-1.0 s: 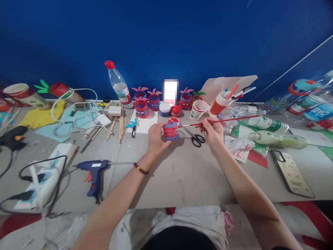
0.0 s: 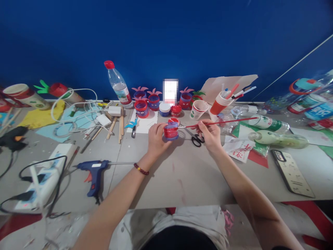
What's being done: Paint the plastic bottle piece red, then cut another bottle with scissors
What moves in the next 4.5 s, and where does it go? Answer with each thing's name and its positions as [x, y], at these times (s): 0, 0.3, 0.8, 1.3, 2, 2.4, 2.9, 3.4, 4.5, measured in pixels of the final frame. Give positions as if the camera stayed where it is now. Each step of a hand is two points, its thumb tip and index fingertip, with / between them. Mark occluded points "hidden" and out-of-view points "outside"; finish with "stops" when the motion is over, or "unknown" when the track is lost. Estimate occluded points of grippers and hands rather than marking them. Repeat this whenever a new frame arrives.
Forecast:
red and blue painted plastic bottle piece: [171, 131] [171, 131] [167, 128] [162, 125] [163, 125] [164, 125] [164, 125] [168, 128] [171, 132]
long red paintbrush: [216, 123] [219, 122] [221, 117] [214, 94] [194, 96] [195, 93] [193, 96] [194, 96] [196, 92]
left hand: [172, 137]/[168, 125] [171, 137]/[166, 125] [169, 136]/[161, 124] [163, 129]/[155, 122] [165, 130]/[156, 122] [166, 131]/[156, 122] [166, 131]/[156, 122] [168, 136]/[161, 122] [169, 139]/[166, 124]
right hand: [199, 122]/[199, 124] [201, 120]/[200, 123] [207, 114]/[205, 117] [189, 99]/[188, 101] [183, 101]/[180, 104] stops

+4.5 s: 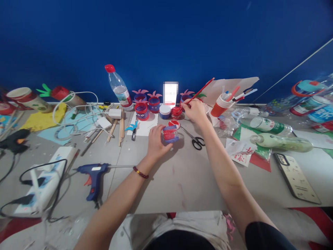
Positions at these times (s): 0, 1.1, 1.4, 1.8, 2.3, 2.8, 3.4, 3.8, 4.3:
long red paintbrush: [196, 95] [217, 126] [216, 135] [216, 136] [223, 133] [217, 135] [219, 135] [217, 137] [221, 136]
left hand: [169, 142]/[166, 127] [173, 141]/[169, 128] [173, 142]/[169, 128] [173, 142]/[171, 129] [172, 141]/[170, 127] [174, 142]/[173, 129] stops
right hand: [183, 104]/[182, 107] [200, 125]/[201, 127] [198, 133]/[198, 135] [197, 134]/[199, 136] [202, 131]/[203, 134] [197, 134]/[198, 137] [200, 133]/[201, 136] [194, 136]/[195, 140] [198, 134]/[200, 137]

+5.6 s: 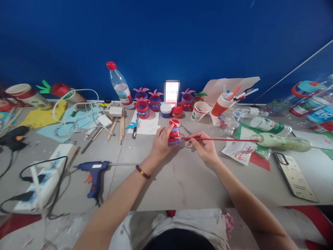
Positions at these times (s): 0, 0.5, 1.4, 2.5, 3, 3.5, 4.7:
long red paintbrush: [217, 140] [225, 134] [227, 133] [218, 138] [225, 132] [222, 136] [218, 140]
right hand: [191, 138]/[190, 139] [200, 133]/[199, 135] [202, 132]/[204, 134] [193, 137]/[193, 139] [201, 132]/[202, 134] [198, 135]/[198, 135] [190, 139]/[189, 140]

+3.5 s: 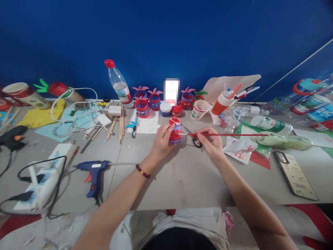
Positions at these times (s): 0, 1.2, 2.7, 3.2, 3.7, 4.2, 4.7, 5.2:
right hand: [198, 134]/[198, 134] [190, 138]/[189, 139] [196, 134]/[195, 136] [205, 129]/[205, 130] [203, 129]/[203, 132] [198, 132]/[198, 135] [204, 128]/[205, 131] [198, 133]/[197, 135]

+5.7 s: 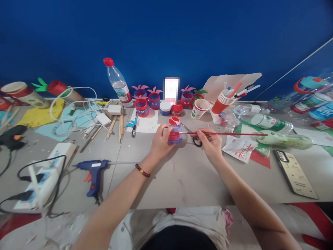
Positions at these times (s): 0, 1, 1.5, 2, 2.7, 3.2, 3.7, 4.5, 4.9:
long red paintbrush: [221, 134] [232, 132] [246, 97] [205, 88] [196, 94] stops
left hand: [173, 140]/[174, 128] [173, 141]/[170, 128] [170, 138]/[164, 125] [170, 139]/[166, 125] stops
right hand: [198, 131]/[197, 133] [208, 126]/[207, 129] [205, 97]/[204, 99] [187, 95]/[185, 97] [183, 99]/[181, 102] stops

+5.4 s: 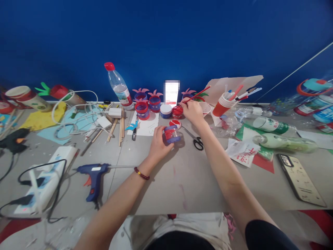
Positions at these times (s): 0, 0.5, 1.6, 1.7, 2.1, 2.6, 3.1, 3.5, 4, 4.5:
long red paintbrush: [194, 97] [195, 95] [194, 97] [194, 96] [195, 93] [217, 87] [214, 112] [220, 133] [216, 135] [221, 136]
right hand: [182, 103]/[180, 105] [182, 103]/[181, 105] [182, 103]/[180, 105] [182, 103]/[180, 105] [183, 103]/[182, 104] [195, 89]/[193, 97] [202, 109]/[202, 114] [203, 130]/[204, 134] [201, 133]/[203, 137] [205, 132]/[207, 137]

